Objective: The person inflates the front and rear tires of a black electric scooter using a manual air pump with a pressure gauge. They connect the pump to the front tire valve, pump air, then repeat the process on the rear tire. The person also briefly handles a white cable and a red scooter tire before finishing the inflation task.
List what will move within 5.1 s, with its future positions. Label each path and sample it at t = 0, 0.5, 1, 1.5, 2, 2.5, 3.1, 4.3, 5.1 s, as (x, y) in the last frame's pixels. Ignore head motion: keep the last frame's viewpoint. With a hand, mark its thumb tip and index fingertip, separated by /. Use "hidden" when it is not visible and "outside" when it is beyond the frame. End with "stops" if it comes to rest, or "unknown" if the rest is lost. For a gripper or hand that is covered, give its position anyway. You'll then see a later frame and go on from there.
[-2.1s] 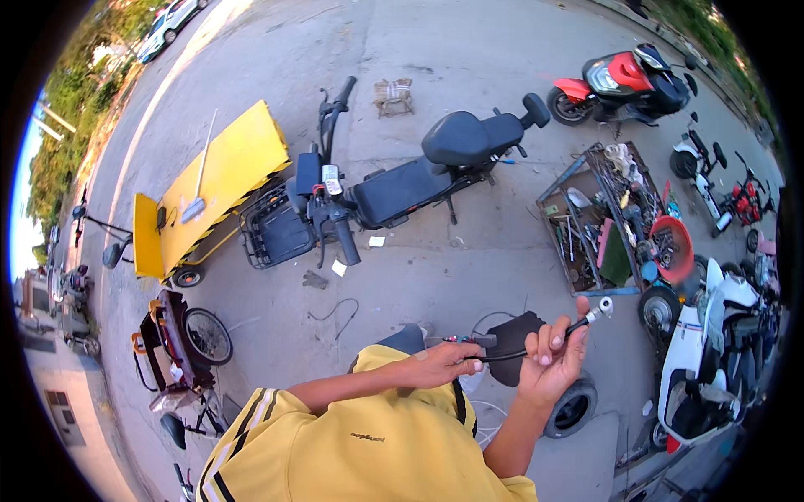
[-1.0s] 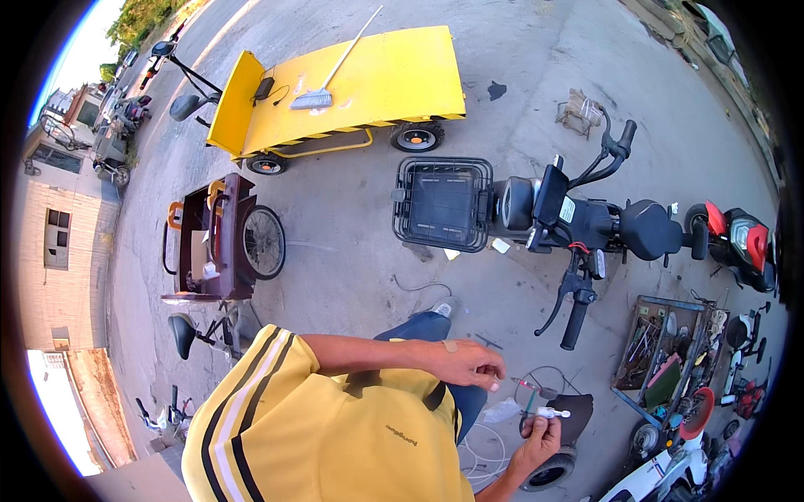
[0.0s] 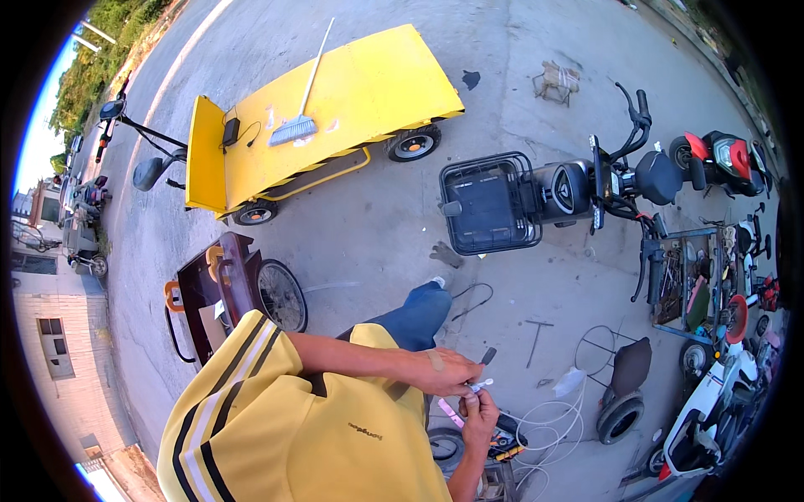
tire inflator with gauge, red grip and teal-black hose: (467, 392) (452, 315) (412, 254) (412, 250) (406, 233) (399, 239) (401, 253) (413, 230) (408, 236)
left hand: (467, 395)/(466, 381) (404, 296)/(401, 293) (368, 233)/(366, 241) (349, 240)/(349, 248) (374, 221)/(373, 221) (448, 215)/(453, 195) (453, 230)/(453, 211) (457, 215)/(460, 214) (459, 215)/(463, 213)
right hand: (470, 394)/(465, 395) (432, 332)/(432, 333) (377, 270)/(379, 273) (369, 258)/(371, 261) (388, 235)/(385, 237) (394, 242)/(391, 243) (407, 252)/(404, 251) (422, 222)/(419, 223) (428, 223)/(424, 224)

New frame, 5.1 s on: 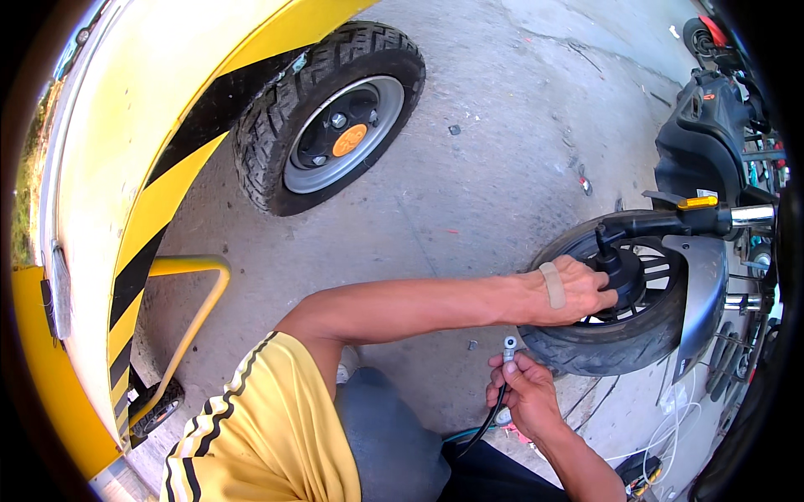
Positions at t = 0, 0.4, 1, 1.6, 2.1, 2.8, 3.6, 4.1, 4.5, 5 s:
tire inflator with gauge, red grip and teal-black hose: (477, 437) (490, 444) (489, 445) (485, 443) (465, 415) (454, 389) (449, 392) (454, 392) (431, 394) (422, 386)
left hand: (590, 308)/(597, 297) (591, 303)/(598, 301) (592, 292)/(590, 288) (519, 309)/(524, 305) (570, 262)/(570, 259) (581, 297)/(585, 288) (590, 272)/(585, 294) (568, 292)/(582, 286) (564, 291)/(578, 286) (505, 271)/(498, 273)
right hand: (507, 364)/(493, 367) (522, 360)/(502, 370) (541, 362)/(515, 371) (550, 352)/(521, 363) (554, 362)/(538, 361) (592, 312)/(582, 305) (599, 300)/(577, 278) (596, 310)/(583, 298) (501, 437)/(528, 425) (492, 440)/(516, 435)

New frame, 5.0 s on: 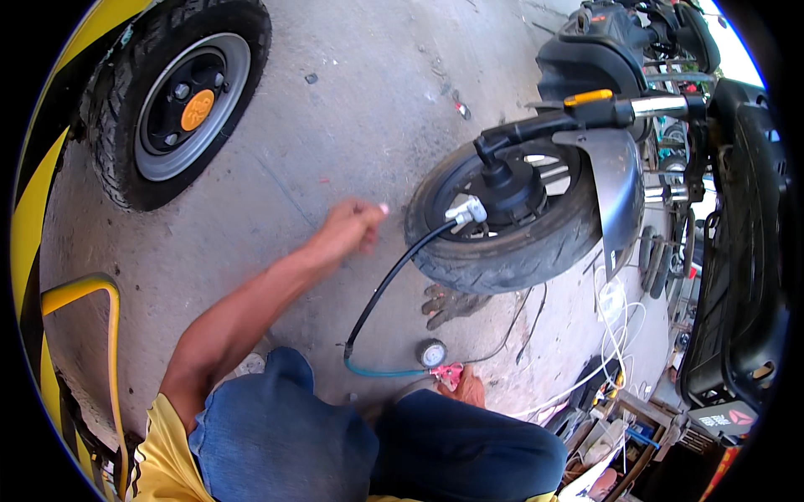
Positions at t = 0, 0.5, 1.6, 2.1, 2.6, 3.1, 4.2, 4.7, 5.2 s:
tire inflator with gauge, red grip and teal-black hose: (348, 354) hidden hidden hidden hidden hidden (326, 339) (326, 336) (324, 347)
left hand: (390, 210)/(385, 215) (428, 221)/(450, 242) (429, 221)/(452, 240) (428, 221)/(451, 239) (427, 221)/(451, 239) (428, 223)/(448, 240) (487, 190)/(454, 222) (493, 192)/(458, 227) (495, 194)/(458, 226)

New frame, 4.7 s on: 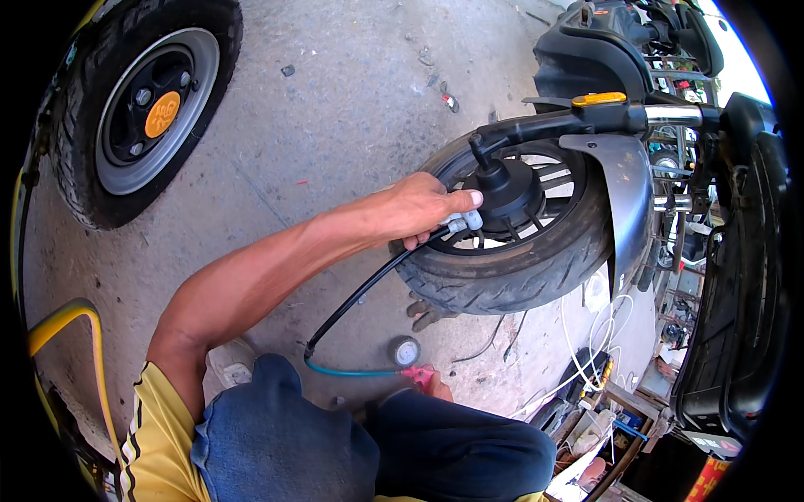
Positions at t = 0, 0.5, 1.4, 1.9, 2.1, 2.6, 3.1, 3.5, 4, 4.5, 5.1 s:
tire inflator with gauge, red grip and teal-black hose: (308, 351) (308, 352) (308, 351) (336, 386) (298, 379) (283, 378) (280, 379) (288, 380) (290, 380) (282, 378) (331, 382)
small black valve cap: (353, 239) (353, 239) (353, 239) (353, 239) (353, 239) (374, 215) (475, 222) (481, 230) (478, 231) stops
left hand: (482, 194)/(443, 230) (484, 197)/(443, 229) (479, 211)/(463, 204) (448, 176)/(440, 172) (327, 208)/(324, 202) (369, 223)/(373, 215) (479, 215)/(473, 215) (481, 230)/(484, 222) (468, 228)/(478, 224) (462, 228)/(478, 218) (475, 227)/(480, 220)

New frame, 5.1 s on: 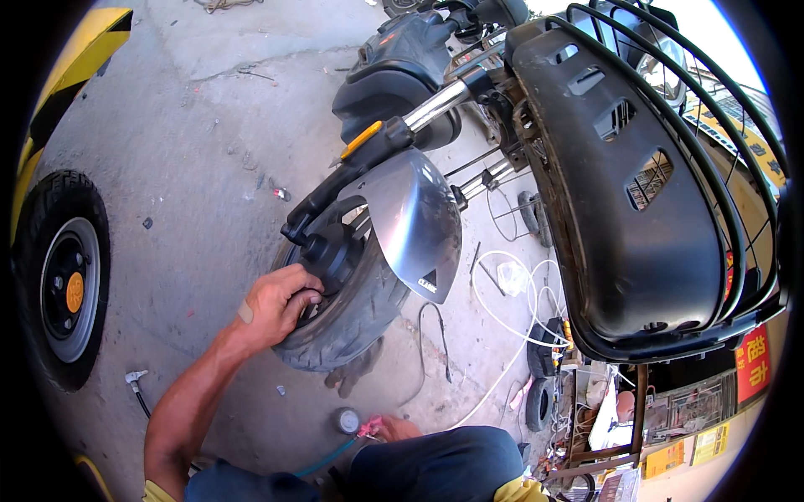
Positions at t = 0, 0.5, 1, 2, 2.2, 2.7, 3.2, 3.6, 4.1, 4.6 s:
tire inflator with gauge, red grip and teal-black hose: (308, 469) (267, 463) (348, 454) hidden hidden hidden hidden hidden outside outside
left hand: (315, 296)/(316, 289) (269, 303)/(267, 273) outside unknown
right hand: (377, 431)/(377, 426) (418, 417)/(418, 412) (519, 412)/(524, 413) (701, 447)/(700, 433) unknown

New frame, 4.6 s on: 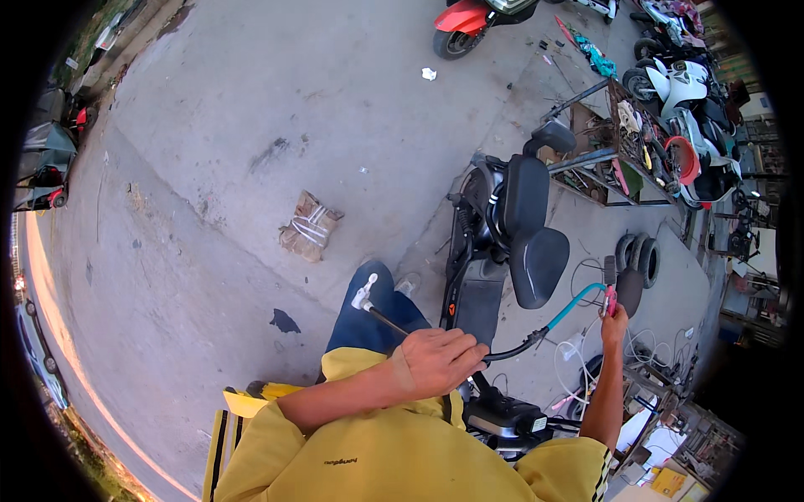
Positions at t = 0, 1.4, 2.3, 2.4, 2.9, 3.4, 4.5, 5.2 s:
tire inflator with gauge, red grip and teal-black hose: (540, 334) (389, 139) (398, 199) (392, 196) (408, 194) (403, 199) stops
left hand: (477, 364)/(481, 349) (428, 98)/(427, 98) (391, 163)/(391, 167) (392, 163)/(392, 169) (405, 178)/(403, 175) (399, 175)/(399, 177) (403, 184)/(400, 177) (399, 178)/(397, 177)
right hand: (600, 310)/(605, 306) (399, 266)/(404, 261) (418, 173)/(419, 174) (426, 173)/(425, 174) (470, 181)/(465, 179) stops

